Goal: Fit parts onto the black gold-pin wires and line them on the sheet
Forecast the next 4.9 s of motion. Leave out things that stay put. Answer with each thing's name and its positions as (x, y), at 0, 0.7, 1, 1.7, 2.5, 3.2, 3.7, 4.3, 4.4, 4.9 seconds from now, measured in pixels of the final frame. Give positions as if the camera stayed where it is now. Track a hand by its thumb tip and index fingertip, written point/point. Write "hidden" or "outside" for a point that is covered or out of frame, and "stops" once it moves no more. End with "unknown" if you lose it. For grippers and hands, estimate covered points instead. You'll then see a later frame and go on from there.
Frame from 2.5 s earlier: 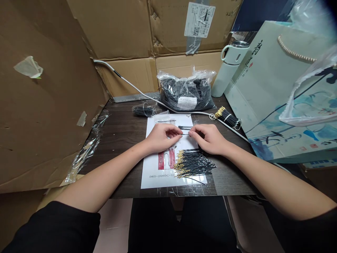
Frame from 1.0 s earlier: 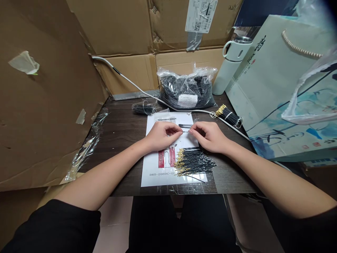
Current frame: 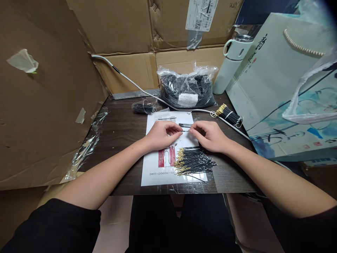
black gold-pin wire: hidden hidden hidden hidden hidden hidden hidden (187, 141) (187, 138) (186, 133)
right hand: (190, 131)/(192, 135) (190, 131)/(192, 135) (190, 131)/(192, 134) (190, 131)/(192, 135) (188, 128)/(190, 129) (188, 128)/(191, 129) (191, 148)/(191, 150) (191, 142)/(192, 145) (190, 139)/(190, 140) (191, 134)/(189, 136)

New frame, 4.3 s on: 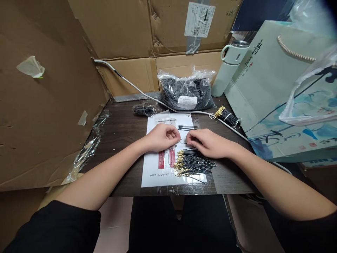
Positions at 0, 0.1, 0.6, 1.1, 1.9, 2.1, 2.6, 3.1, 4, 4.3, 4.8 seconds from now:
black gold-pin wire: (187, 143) (186, 140) (185, 135) stops
left hand: (181, 141)/(180, 140) (181, 139)/(181, 137) (180, 136)/(180, 136) stops
right hand: (190, 143)/(191, 146) (190, 141)/(189, 142) (190, 135)/(188, 137) (190, 134)/(189, 137) stops

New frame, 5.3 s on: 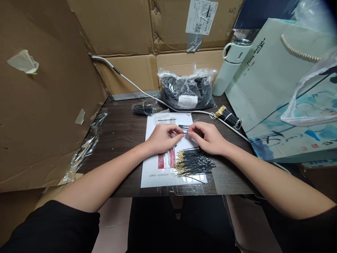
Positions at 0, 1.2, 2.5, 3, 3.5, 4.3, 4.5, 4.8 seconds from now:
left hand: (184, 136)/(184, 136) (154, 150)/(157, 147) (156, 149)/(155, 149) (162, 141)/(162, 140) (181, 137)/(181, 133) (181, 137)/(182, 134) stops

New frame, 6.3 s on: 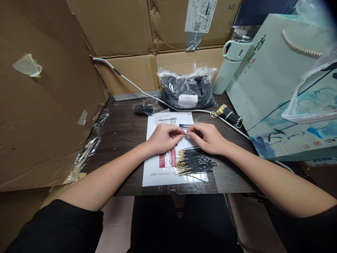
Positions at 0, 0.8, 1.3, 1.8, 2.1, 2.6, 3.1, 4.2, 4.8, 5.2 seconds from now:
left hand: (184, 136)/(186, 136) (183, 136)/(184, 134) (183, 136)/(184, 135) (183, 136)/(184, 135) (172, 135)/(174, 135) (155, 141)/(157, 141) (156, 145)/(157, 145) (180, 140)/(183, 139) stops
right hand: (189, 133)/(188, 136) (190, 135)/(190, 136) (190, 135)/(190, 135) (190, 134)/(190, 135) (190, 130)/(189, 131) (187, 130)/(187, 131) (194, 147)/(193, 150) (189, 147)/(191, 150) stops

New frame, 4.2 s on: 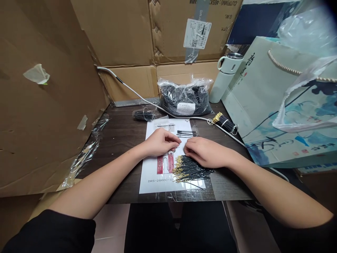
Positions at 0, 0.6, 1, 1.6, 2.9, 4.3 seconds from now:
right hand: (187, 153)/(189, 156) (186, 154)/(188, 156) (187, 153)/(190, 156) (191, 140)/(188, 142) (189, 141)/(187, 143) (189, 138)/(188, 140)

